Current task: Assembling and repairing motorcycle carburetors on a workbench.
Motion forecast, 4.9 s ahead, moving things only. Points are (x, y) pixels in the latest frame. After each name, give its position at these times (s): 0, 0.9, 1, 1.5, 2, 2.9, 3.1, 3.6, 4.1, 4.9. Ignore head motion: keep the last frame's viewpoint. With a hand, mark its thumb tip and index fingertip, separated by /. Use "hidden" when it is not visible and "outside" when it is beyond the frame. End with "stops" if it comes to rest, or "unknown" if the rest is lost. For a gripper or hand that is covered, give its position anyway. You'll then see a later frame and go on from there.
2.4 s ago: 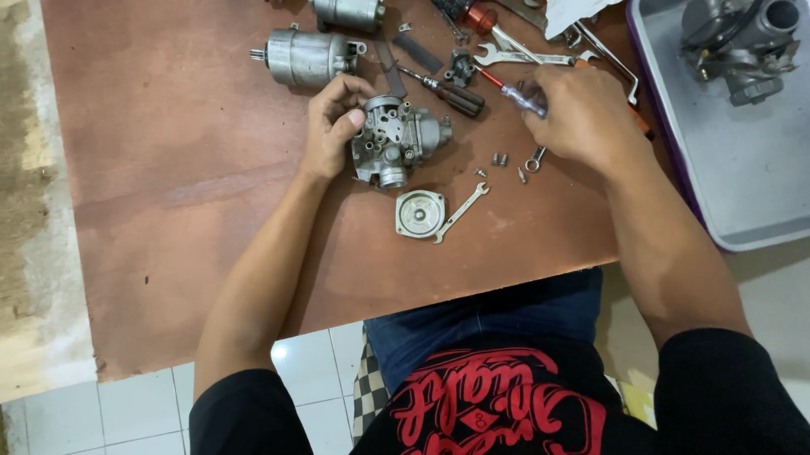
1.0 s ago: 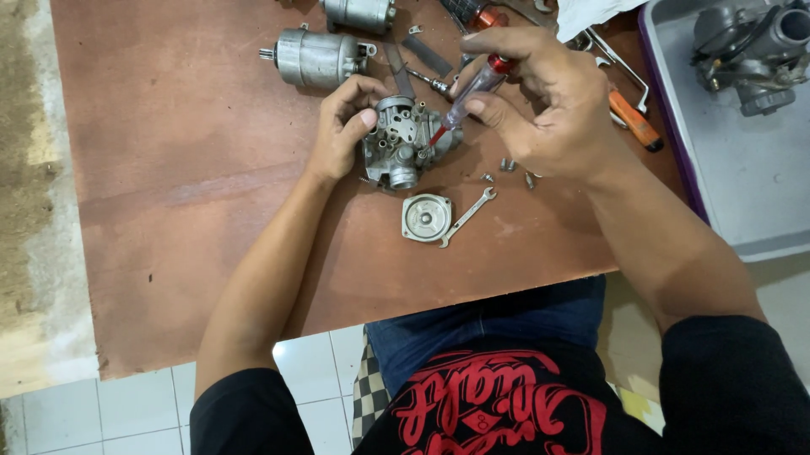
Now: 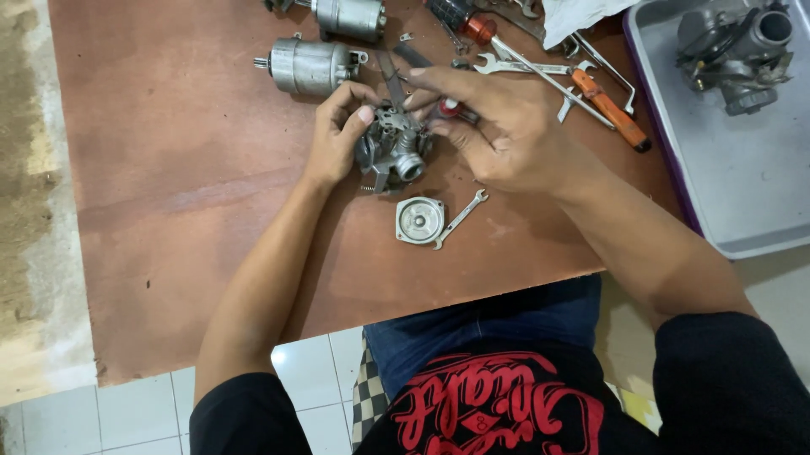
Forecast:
red and clear tester screwdriver: (445, 111) (460, 63) (462, 65) (449, 70) (456, 74) (456, 78) (459, 76) (458, 83) (494, 67) (453, 14)
right hand: (433, 120)/(415, 67) (463, 46)/(458, 12) (461, 51)/(459, 14) (440, 65)/(448, 9) (459, 57)/(462, 26) (457, 64)/(465, 40) (456, 61)/(472, 43) (450, 68)/(465, 48) (488, 72)/(478, 47) (437, 21)/outside

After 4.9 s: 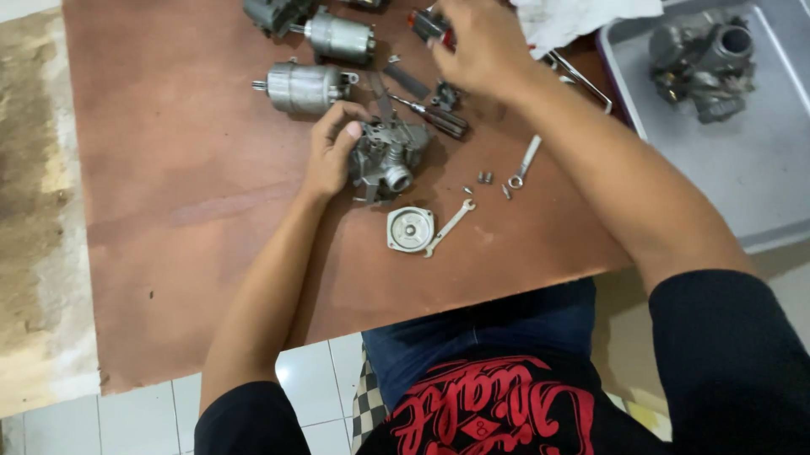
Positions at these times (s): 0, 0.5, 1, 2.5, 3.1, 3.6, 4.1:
red and clear tester screwdriver: (448, 42) (451, 18) outside (513, 29) (453, 78) (449, 84) (455, 94)
light silver carburetor: hidden hidden outside (380, 86) (382, 82) (381, 76) (379, 76)
left hand: (359, 126)/(366, 121) (367, 133)/(370, 127) (361, 129)/(366, 124) (357, 114)/(348, 97) (358, 113)/(349, 97) (359, 113)/(343, 86) (342, 114)/(351, 83)

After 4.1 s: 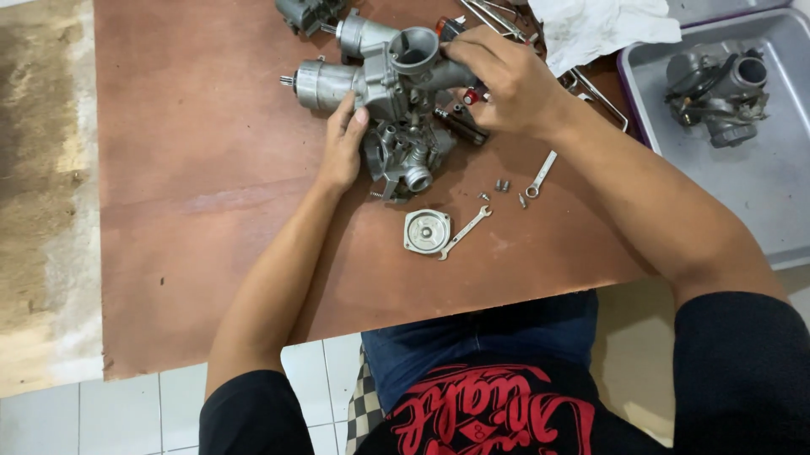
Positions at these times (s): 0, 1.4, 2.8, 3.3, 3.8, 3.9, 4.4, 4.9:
red and clear tester screwdriver: (475, 95) (479, 76) (517, 70) (504, 82) (583, 93) (620, 101) (689, 140) outside
light silver carburetor: (405, 73) (414, 64) (472, 43) (457, 55) (472, 45) stops
dark gray carburetor with black hose: (718, 96) (718, 96) (718, 96) (718, 96) (718, 96) (718, 96) (718, 96) (731, 73)
left hand: (365, 110)/(374, 84) (367, 116)/(372, 76) (372, 112)/(388, 89) (369, 106)/(389, 90) (362, 100)/(388, 87) (362, 97)/(387, 85) (395, 113)/(401, 80) (409, 117)/(408, 77)
right hand: (454, 90)/(450, 48) (449, 69)/(462, 36) (498, 71)/(521, 38) (485, 86)/(507, 52) (533, 95)/(554, 55) (562, 99)/(585, 64) (639, 131)/(661, 108) (728, 119)/outside

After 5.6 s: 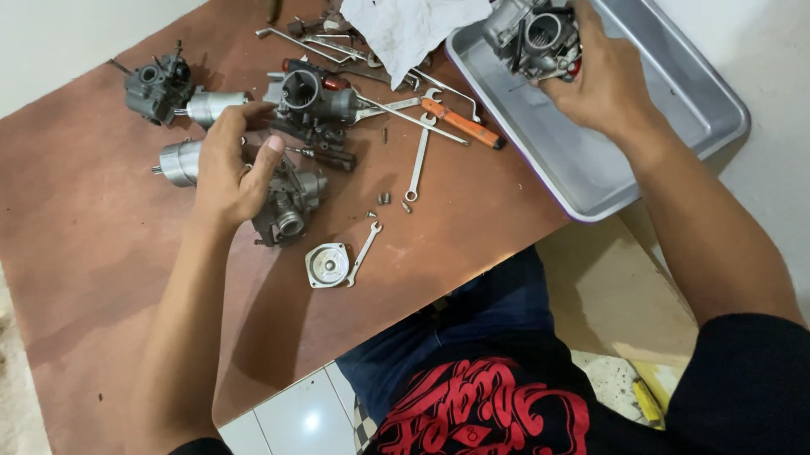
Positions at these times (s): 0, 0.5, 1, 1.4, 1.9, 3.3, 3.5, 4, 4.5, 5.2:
red and clear tester screwdriver: (575, 66) (501, 93) (435, 111) (427, 98) (388, 114) (334, 92) (332, 90) (330, 91) (316, 106) (317, 105)
dark gray carburetor with black hose: (535, 38) (382, 115) (332, 153) (328, 153) (315, 139) (255, 141) (254, 145) (248, 146) (244, 145) (242, 140)
left hand: (278, 137)/(263, 107) (273, 125)/(243, 84) (335, 208)/(299, 120) (340, 210)/(297, 133) (330, 191)/(273, 125) (271, 186)/(199, 136) (269, 186)/(197, 139) (263, 187)/(192, 142) (265, 187)/(191, 156) (251, 174)/(192, 159)
right hand: (534, 88)/(566, 5) (441, 113)/(402, 84) (364, 153)/(324, 167) (367, 142)/(333, 178) (376, 125)/(330, 79) (317, 118)/(331, 113) (314, 118)/(323, 108) (300, 125)/(294, 103) (284, 134)/(245, 97) (298, 139)/(259, 109)

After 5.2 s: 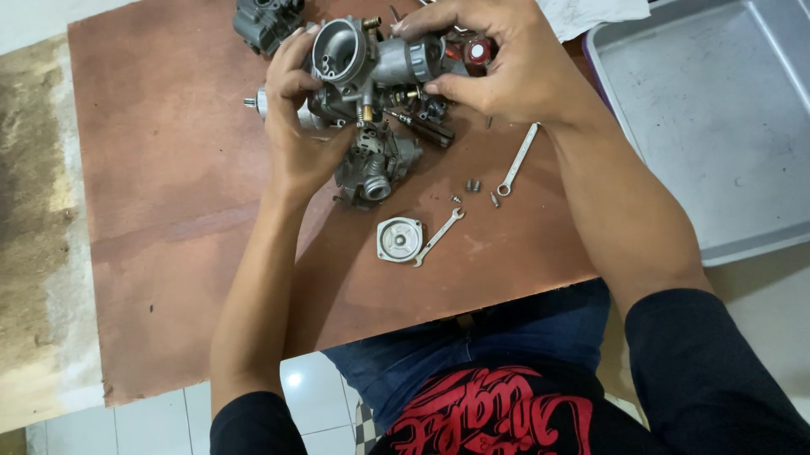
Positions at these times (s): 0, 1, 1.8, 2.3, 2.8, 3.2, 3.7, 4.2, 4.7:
red and clear tester screwdriver: (478, 53) (464, 80) (480, 46) (472, 47) (456, 55) (460, 49) (462, 41) (466, 39) hidden
dark gray carburetor with black hose: (362, 71) (352, 72) (363, 82) (359, 82) (349, 89) (350, 82) (358, 77) (357, 70) (357, 67)
left hand: (360, 110)/(315, 79) (354, 112)/(307, 76) (364, 132)/(319, 55) (343, 109)/(314, 58) (239, 78)/(318, 78) (243, 72)/(324, 107) (250, 66)/(346, 92) (237, 65)/(338, 103) (245, 59)/(331, 115)
right hand: (438, 87)/(416, 41) (417, 91)/(399, 50) (420, 58)/(415, 14) (432, 56)/(405, 2) (413, 71)/(403, 23) (412, 59)/(408, 29) (417, 34)/(418, 57) (420, 27)/(427, 67) (422, 24)/(438, 76)

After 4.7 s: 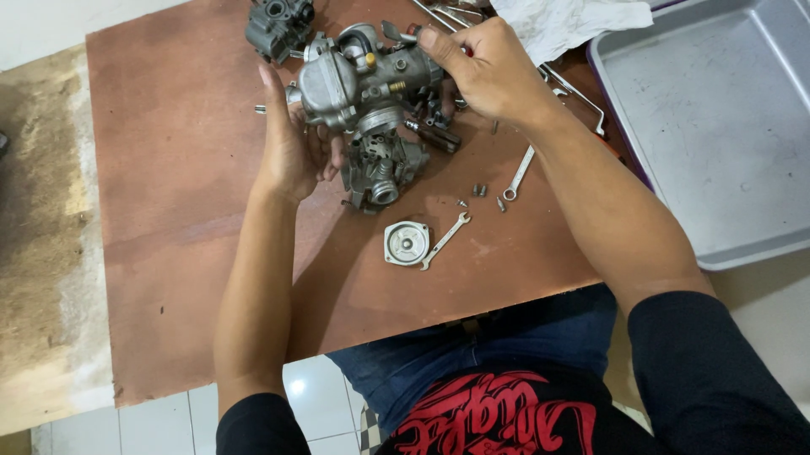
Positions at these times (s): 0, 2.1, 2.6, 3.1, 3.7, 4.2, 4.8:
red and clear tester screwdriver: hidden hidden hidden outside (773, 107) (756, 65) (758, 74)
dark gray carburetor with black hose: (361, 80) hidden hidden (715, 45) (727, 51) (711, 38) (675, 37)
left hand: (255, 73)/(336, 126) (318, 66)/(345, 47) (455, 62)/(441, 35) (688, 72)/outside (672, 75)/(717, 6) (662, 85)/outside (613, 144)/(649, 70)

